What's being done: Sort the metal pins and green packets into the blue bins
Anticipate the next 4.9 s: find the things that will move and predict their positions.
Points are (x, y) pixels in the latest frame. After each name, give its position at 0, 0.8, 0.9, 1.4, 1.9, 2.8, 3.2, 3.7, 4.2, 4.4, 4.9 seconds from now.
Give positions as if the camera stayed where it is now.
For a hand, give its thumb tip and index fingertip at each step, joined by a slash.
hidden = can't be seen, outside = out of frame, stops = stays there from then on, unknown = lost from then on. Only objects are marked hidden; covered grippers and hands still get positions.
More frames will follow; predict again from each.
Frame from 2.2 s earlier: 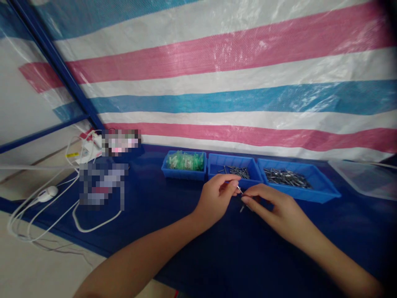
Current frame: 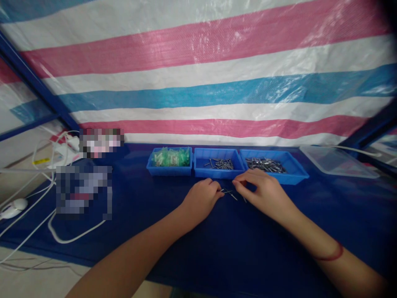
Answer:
thin metal pin: (226, 192) (227, 182) (228, 183) (233, 181) (228, 179) hidden hidden hidden hidden hidden hidden
thin metal pin: hidden (224, 198) (224, 198) (224, 198) (224, 198) (225, 192) (231, 179) (232, 179) (230, 172) (262, 150) hidden
thin metal pin: (234, 197) (234, 197) (234, 197) (234, 197) (234, 197) (234, 197) (234, 197) (234, 197) (234, 197) (234, 197) (232, 188)
left hand: (224, 194)/(220, 195) (225, 180)/(226, 178) (226, 180)/(227, 179) (235, 190)/(236, 187) (232, 184)/(228, 182) (225, 191)/(222, 192) (230, 182)/(229, 184) (233, 186)/(231, 183) (231, 187)/(228, 170) (232, 194)/(236, 182) (227, 186)/(226, 190)
right hand: (236, 184)/(235, 187) (232, 187)/(228, 186) (232, 186)/(229, 187) (234, 183)/(234, 181) (234, 184)/(232, 185) (285, 156)/(286, 162) (235, 183)/(234, 183) (238, 181)/(233, 182) (243, 178)/(237, 181) (272, 161)/(268, 166) (254, 170)/(253, 172)

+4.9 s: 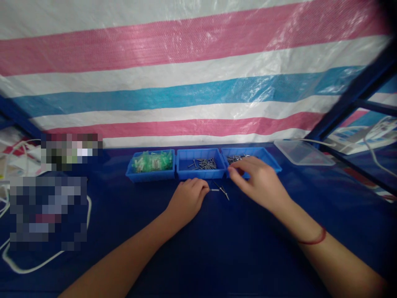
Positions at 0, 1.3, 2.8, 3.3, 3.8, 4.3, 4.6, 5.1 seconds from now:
thin metal pin: (214, 190) (214, 181) (211, 183) (216, 183) (216, 182) hidden hidden hidden
thin metal pin: (225, 194) (225, 194) (225, 194) (225, 194) (225, 194) (225, 194) (220, 193) (212, 191)
left hand: (207, 189)/(208, 192) (209, 184)/(210, 186) (207, 182)/(210, 179) (215, 189)/(215, 188) (214, 187)/(213, 186) (222, 202)/(228, 195) (227, 210)/(237, 205) (213, 193)/(220, 190)
right hand: (231, 171)/(230, 173) (218, 181)/(221, 189) (213, 188)/(211, 190) (218, 180)/(217, 185) (221, 186)/(219, 188) (265, 153)/(266, 155) (256, 153)/(256, 156) (232, 174)/(231, 178)

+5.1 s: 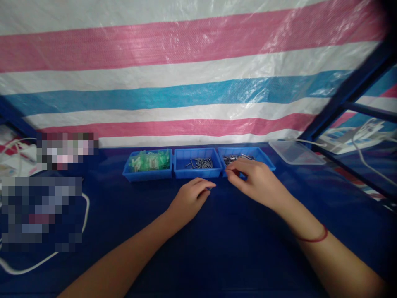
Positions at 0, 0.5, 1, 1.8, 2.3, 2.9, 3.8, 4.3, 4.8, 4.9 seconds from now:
blue plastic bin: (148, 166) (148, 166) (148, 166) (148, 166) (148, 166) (148, 166) (148, 166) (148, 166) (148, 173) (147, 177)
pile of green packets: (149, 161) (149, 161) (149, 161) (149, 161) (149, 161) (149, 161) (149, 161) (149, 161) (150, 166) (149, 171)
thin metal pin: (208, 190) (209, 184) (205, 185) (215, 164) hidden hidden hidden hidden hidden hidden
left hand: (209, 192)/(216, 188) (210, 189)/(207, 185) (211, 189)/(212, 188) (206, 183)/(204, 181) (215, 201)/(204, 208) (196, 188)/(191, 193) (192, 193)/(186, 198) (184, 191)/(180, 191) (151, 185)/(148, 181) (150, 190)/(148, 187)
right hand: (228, 173)/(226, 177) (211, 181)/(210, 184) (211, 185)/(211, 189) (227, 168)/(225, 173) (242, 159)/(243, 163) (192, 197)/(198, 201) (193, 198)/(200, 206) (193, 201)/(201, 208) stops

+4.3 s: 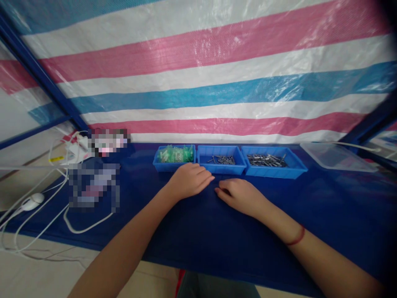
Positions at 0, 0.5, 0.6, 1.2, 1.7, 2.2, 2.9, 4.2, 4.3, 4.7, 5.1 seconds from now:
blue plastic bin: (174, 157) (175, 162) (174, 165) (186, 200) (226, 192) (237, 186) (263, 186) (169, 164) (171, 160) (175, 157) (173, 156)
pile of green packets: (176, 154) (176, 157) (175, 160) (186, 197) (211, 188) (207, 195) (221, 199) (216, 204) (217, 203) stops
left hand: (210, 177)/(205, 179) (179, 171)/(176, 169) (179, 176)/(176, 173) (182, 217)/(180, 185) (208, 212)/(198, 174) (216, 208)/(204, 172) (211, 245)/(216, 192) (156, 174)/(170, 169) (159, 170)/(173, 165) (161, 166)/(175, 161) (210, 236)/(217, 185)
right hand: (217, 189)/(224, 197) (218, 189)/(226, 197) (217, 190)/(225, 197) (202, 225)/(202, 174) (231, 214)/(233, 164) (230, 200)/(223, 160) (256, 198)/(237, 163) (229, 224)/(215, 188) (229, 223)/(215, 188) (229, 228)/(214, 188) (224, 215)/(215, 189)

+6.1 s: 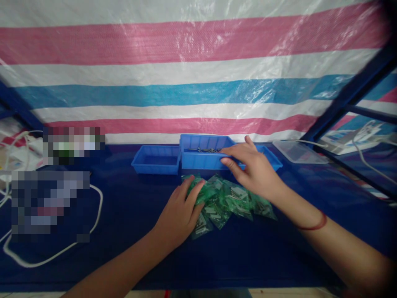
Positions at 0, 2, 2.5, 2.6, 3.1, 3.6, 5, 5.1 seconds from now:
blue plastic bin: (207, 151) hidden (198, 151) (199, 152) (207, 160) (208, 161) (179, 162) (179, 162)
blue plastic bin: (264, 157) (264, 157) (264, 157) (264, 157) (264, 157) (264, 157) hidden (252, 169)
pile of green packets: (223, 203) (224, 212) stops
small heap of metal pins: (208, 150) (216, 214) stops
large heap of metal pins: (250, 159) (250, 159) (250, 159) (250, 159) (250, 159) (250, 159) hidden (251, 171)
left hand: (202, 204)/(203, 184) (184, 185)/(184, 165) (164, 163)/(161, 161) (165, 163)/(162, 160) (173, 166)/(172, 162) (173, 168)/(172, 163) (220, 239)/(206, 181) (224, 238)/(205, 176)

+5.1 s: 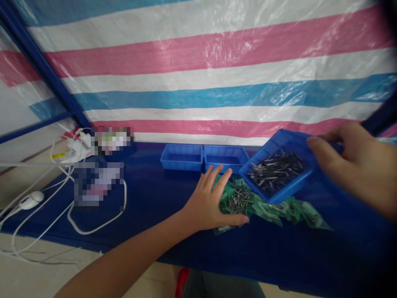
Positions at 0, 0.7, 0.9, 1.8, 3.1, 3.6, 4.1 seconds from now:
blue plastic bin: (279, 167) (230, 168) (229, 169) (231, 168) (286, 176) (310, 143) (277, 158)
large heap of metal pins: (276, 171) (225, 175) (220, 178) (219, 185) (232, 193) (228, 195) (224, 190)
left hand: (248, 227)/(230, 172) (237, 211)/(218, 169) (236, 206)/(215, 168) (233, 204)/(216, 170) (238, 207)/(233, 176) (240, 203)/(232, 180) (213, 174)/(210, 164)
right hand: (311, 142)/(323, 145) (236, 146)/(238, 141) (230, 145)/(230, 144) (230, 147)/(228, 148) (287, 146)/(282, 146) (345, 113)/(348, 111) (298, 155)/(303, 149)

